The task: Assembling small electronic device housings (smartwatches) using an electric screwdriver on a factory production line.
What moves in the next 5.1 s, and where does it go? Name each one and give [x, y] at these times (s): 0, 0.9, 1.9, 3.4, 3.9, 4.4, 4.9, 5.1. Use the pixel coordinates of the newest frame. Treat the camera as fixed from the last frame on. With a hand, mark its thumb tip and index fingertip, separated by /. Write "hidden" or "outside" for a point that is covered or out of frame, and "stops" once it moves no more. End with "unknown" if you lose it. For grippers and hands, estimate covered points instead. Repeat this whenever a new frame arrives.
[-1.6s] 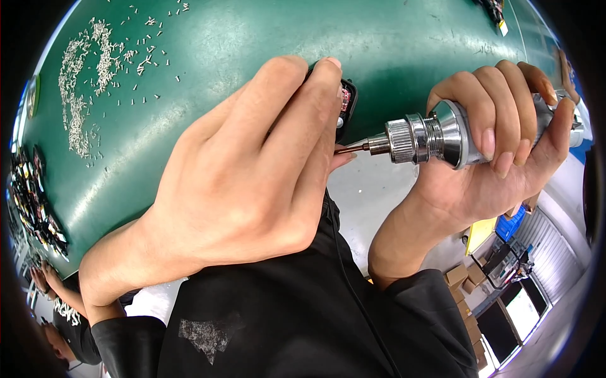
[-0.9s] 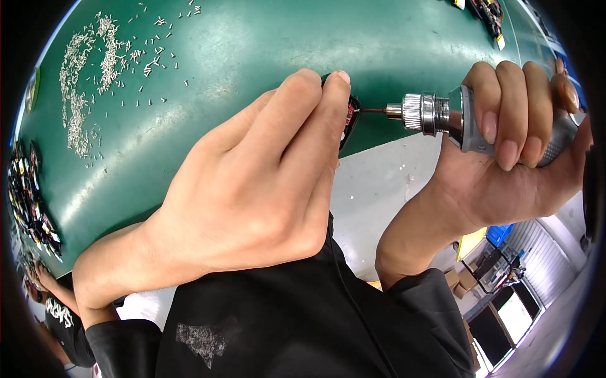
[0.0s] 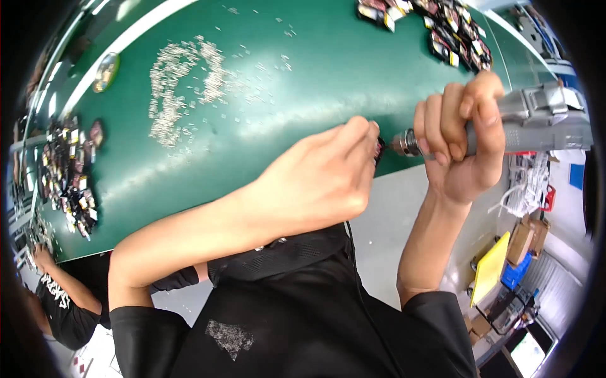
silver electric screwdriver: [492, 130] [424, 142] [427, 144] [340, 208] [335, 209] [400, 154] stops
black smartwatch housing: [378, 148] [103, 135] stops
tiny silver screw: hidden hidden [166, 135] [230, 231] [231, 229] [274, 191] [271, 200] [267, 208]
left hand: [347, 179]/[364, 147] [129, 109]/[124, 93] [156, 141]/[160, 134] [206, 220]/[234, 230] [238, 221]/[236, 224] [145, 65]/[147, 69] outside outside
right hand: [494, 110]/[470, 118] [438, 116]/[422, 120] [446, 121]/[429, 125] [430, 165]/[399, 163] [419, 165]/[375, 164] [422, 126]/[403, 130] [401, 130]/[383, 138] [397, 134]/[381, 139]

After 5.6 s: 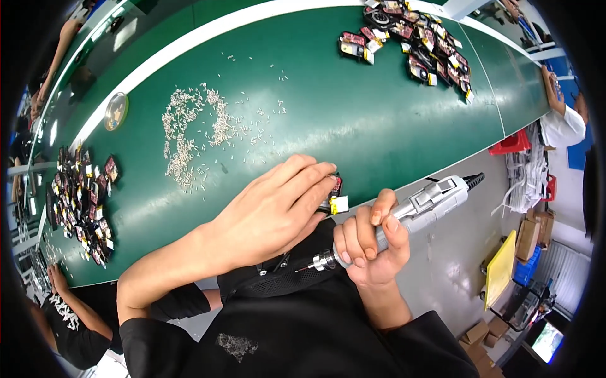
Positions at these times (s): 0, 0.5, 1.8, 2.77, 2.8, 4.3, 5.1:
silver electric screwdriver: [398, 218] [379, 228] [413, 172] [429, 176] [434, 178] [386, 187] [342, 239]
black smartwatch housing: [332, 191] [342, 190] [346, 196] [355, 196] [350, 200] [104, 152] [104, 152]
tiny silver screw: [297, 271] hidden [343, 190] hidden hidden hidden hidden
tiny silver screw: hidden hidden hidden hidden hidden [195, 171] [244, 261]
left hand: [314, 213]/[335, 183] [319, 213]/[336, 188] [305, 219]/[327, 190] [313, 221]/[321, 195] [311, 225]/[318, 198] [187, 175]/[185, 170] [233, 262]/[248, 259]
right hand: [391, 216]/[381, 221] [352, 224]/[349, 220] [479, 142]/[438, 144] [429, 188]/[422, 167] [453, 187]/[440, 163] [398, 163]/[382, 171] [409, 206]/[380, 206]

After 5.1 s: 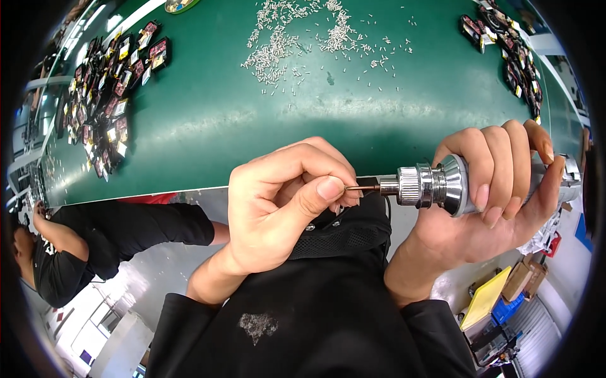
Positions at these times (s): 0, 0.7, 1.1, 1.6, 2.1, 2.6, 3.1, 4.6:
silver electric screwdriver: [492, 183] [489, 175] [495, 149] [486, 148] [493, 167] [467, 192] [443, 189] [488, 132]
black smartwatch housing: hidden hidden hidden outside [377, 62] [381, 134] [399, 146] [399, 150]
tiny silver screw: [348, 188] [364, 173] [369, 153] [375, 163] [385, 177] [358, 222] hidden [405, 140]
left hand: [342, 183]/[345, 187] [355, 171]/[349, 172] [249, 4]/[242, 4] outside [373, 97]/[398, 52] [365, 135]/[392, 118] [361, 171]/[393, 137] [357, 164]/[387, 136]
right hand: [564, 165]/[548, 157] [560, 156]/[542, 146] [508, 130]/[498, 129] [491, 128]/[480, 132] [494, 149]/[483, 149] [455, 184]/[451, 181] [421, 175]/[411, 173] [545, 112]/[519, 105]

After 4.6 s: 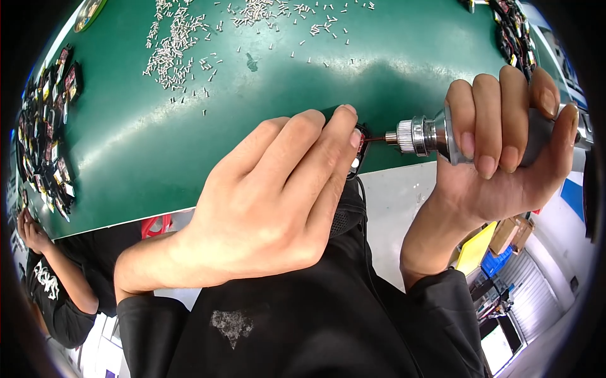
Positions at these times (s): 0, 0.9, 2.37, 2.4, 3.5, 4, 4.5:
silver electric screwdriver: [492, 133] [506, 151] [475, 144] [477, 146] [477, 240] [499, 165] [467, 137]
black smartwatch housing: [359, 148] [355, 139] [59, 46] stops
tiny silver screw: hidden hidden hidden hidden [283, 252] [303, 189] [303, 182]
left hand: [307, 165]/[343, 129] [307, 162]/[341, 126] [199, 174]/[203, 169] [197, 172]/[200, 168] [287, 225]/[278, 228] [127, 85]/[128, 83] unknown

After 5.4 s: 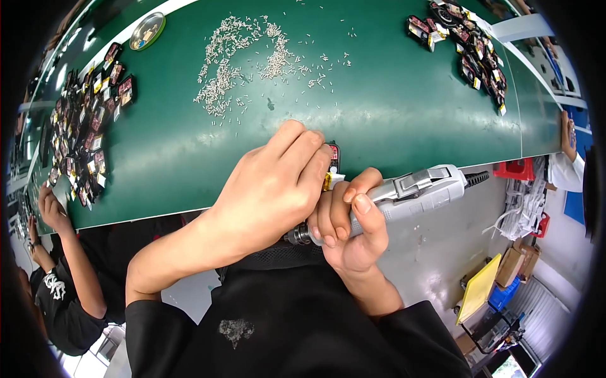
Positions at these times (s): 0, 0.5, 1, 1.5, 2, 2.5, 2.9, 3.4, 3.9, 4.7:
silver electric screwdriver: [388, 201] [436, 202] [428, 140] [431, 134] [484, 159] [431, 143] [433, 149] [434, 165] [421, 183] [436, 161]
black smartwatch housing: [331, 161] [329, 161] [330, 163] [331, 162] [214, 103] [106, 66] stops
tiny silver screw: hidden hidden hidden hidden hidden hidden hidden [271, 172] [278, 200] [297, 176]
left hand: [307, 171]/[324, 153] [299, 190]/[319, 157] [302, 187]/[321, 157] [301, 182]/[322, 152] [194, 134]/[200, 90] [198, 49]/[202, 34] [187, 50]/[184, 49] [253, 172]/[257, 171] [268, 192]/[283, 198] [280, 164]/[287, 158]
right hand: [358, 198]/[354, 195] [454, 202]/[432, 198] [499, 112]/[458, 107] [462, 115]/[425, 126] [506, 143]/[485, 130] [444, 124]/[427, 129] [447, 133]/[430, 136] [486, 136]/[464, 137] [509, 158]/[482, 153] [497, 132]/[475, 131]

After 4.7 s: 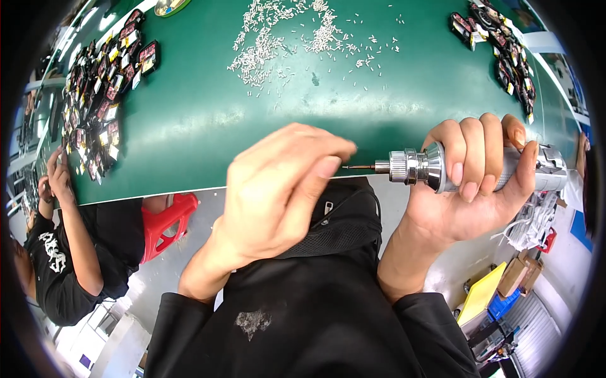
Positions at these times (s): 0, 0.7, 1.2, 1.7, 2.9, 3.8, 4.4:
silver electric screwdriver: [483, 168] [470, 149] [467, 145] [465, 150] [417, 191] [487, 155] [455, 133]
black smartwatch housing: hidden outside outside outside [364, 126] [370, 146] [373, 151]
tiny silver screw: [345, 167] [347, 165] [347, 167] [344, 175] [304, 232] [385, 154] hidden
left hand: [328, 152]/[334, 147] outside outside outside [334, 138]/[354, 115] [330, 183]/[353, 144] [337, 181]/[356, 147]
right hand: [538, 150]/[521, 146] [469, 130]/[458, 133] [467, 126]/[456, 126] [467, 128]/[456, 128] [400, 184]/[393, 180] [564, 157]/[538, 138] [528, 132]/[491, 123]

